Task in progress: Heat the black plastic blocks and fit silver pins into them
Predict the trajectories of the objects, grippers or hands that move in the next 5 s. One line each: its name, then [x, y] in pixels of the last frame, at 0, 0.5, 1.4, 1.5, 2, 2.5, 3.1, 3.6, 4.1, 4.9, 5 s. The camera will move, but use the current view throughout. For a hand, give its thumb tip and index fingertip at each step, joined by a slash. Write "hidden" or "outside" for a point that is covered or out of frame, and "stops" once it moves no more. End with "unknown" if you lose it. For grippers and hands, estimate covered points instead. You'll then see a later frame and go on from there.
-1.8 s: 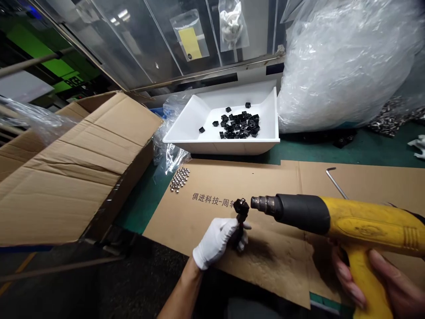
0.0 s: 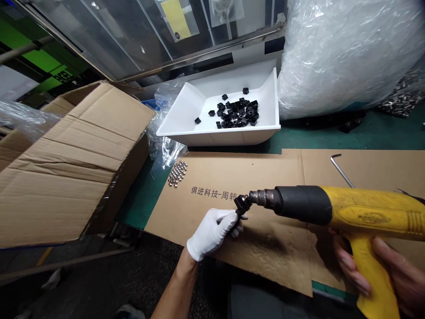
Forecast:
left hand: [238, 213]/[244, 226] [237, 212]/[241, 230] [240, 213]/[241, 231] [240, 214]/[242, 230] [240, 214]/[247, 219] [240, 214]/[247, 220] [240, 214]/[247, 222] [240, 214]/[240, 233] stops
right hand: [368, 239]/[339, 235] [375, 238]/[343, 239] [382, 240]/[349, 239] [381, 240]/[349, 238] [384, 244]/[348, 236] [382, 239]/[354, 240] [383, 239]/[353, 239] stops

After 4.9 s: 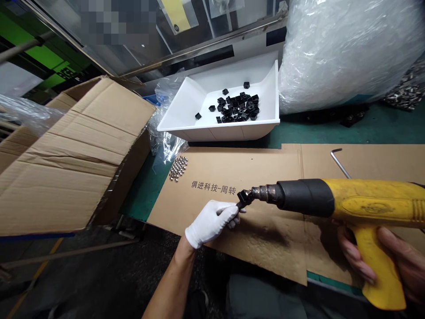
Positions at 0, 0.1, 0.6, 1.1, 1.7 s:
left hand: [238, 207]/[238, 224] [238, 207]/[240, 224] [238, 208]/[244, 218] [238, 208]/[246, 214] [239, 208]/[245, 217]

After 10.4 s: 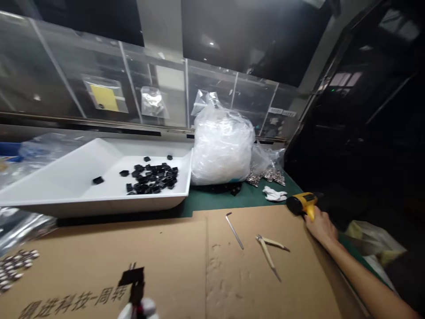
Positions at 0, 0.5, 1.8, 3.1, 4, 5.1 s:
yellow and black heat gun: [305, 205] hidden hidden hidden hidden [289, 212]
black plastic block: hidden [149, 297] outside outside [170, 316] outside
silver hex key: [234, 230] [234, 230] [186, 296] [183, 307] [188, 315] outside
silver pin: hidden [151, 284] [171, 312] [170, 316] [178, 311] hidden

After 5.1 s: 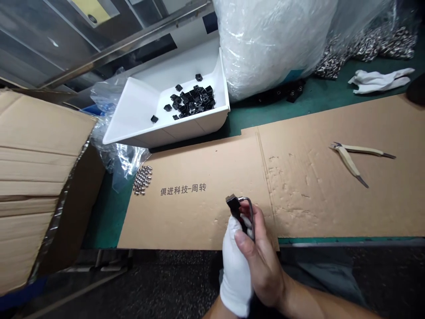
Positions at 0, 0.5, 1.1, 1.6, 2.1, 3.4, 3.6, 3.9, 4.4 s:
black and red pliers: [240, 221] [235, 214] [244, 225] [237, 223] [238, 234] [247, 237] [241, 230] [238, 212] [235, 214]
black plastic block: [232, 202] [226, 201] [237, 204] [237, 197] [243, 194] [249, 212] [247, 204] [243, 191] [242, 190]
silver hex key: [251, 211] [247, 208] [254, 206] [254, 195] [256, 194] [262, 204] [261, 198] [255, 184] [252, 184]
silver pin: hidden hidden [243, 202] hidden hidden [253, 206] [252, 199] [248, 186] [245, 186]
left hand: [242, 228]/[254, 218] [245, 219]/[246, 206] [247, 220]/[256, 241] [246, 224]/[250, 234] [235, 245]/[259, 242] [249, 233]/[250, 260] [249, 225]/[246, 248] [247, 208]/[241, 229] [245, 205]/[240, 225]
right hand: [238, 233]/[242, 203] [243, 228]/[235, 202] [259, 219]/[248, 201] [257, 200]/[246, 203] [258, 199]/[259, 215] [269, 214]/[254, 204] [267, 207]/[253, 196] [260, 193]/[249, 189] [257, 191]/[252, 192]

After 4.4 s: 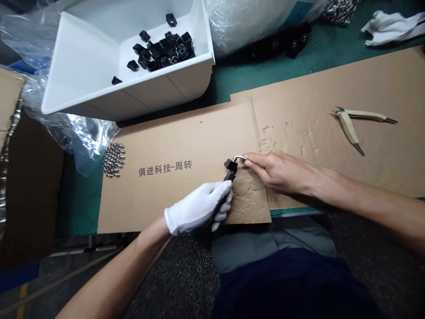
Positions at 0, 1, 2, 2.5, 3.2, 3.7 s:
black and red pliers: [224, 191] [223, 191] [220, 199] [162, 136] [211, 162] [208, 192]
black plastic block: [230, 166] [233, 169] [219, 174] [151, 86] hidden hidden
silver hex key: [242, 159] [246, 160] [245, 164] [258, 160] [259, 156] [242, 162]
silver pin: [234, 160] [237, 163] [232, 166] [246, 159] [246, 157] [233, 162]
left hand: [234, 182]/[229, 202] [233, 187]/[228, 207] [222, 195]/[228, 214] [166, 123]/[181, 151] [212, 179]/[219, 171] [209, 214]/[224, 182]
right hand: [248, 166]/[242, 167] [252, 168]/[244, 171] [247, 169]/[236, 174] [264, 162]/[246, 174] [264, 159]/[246, 170] [248, 169]/[239, 163]

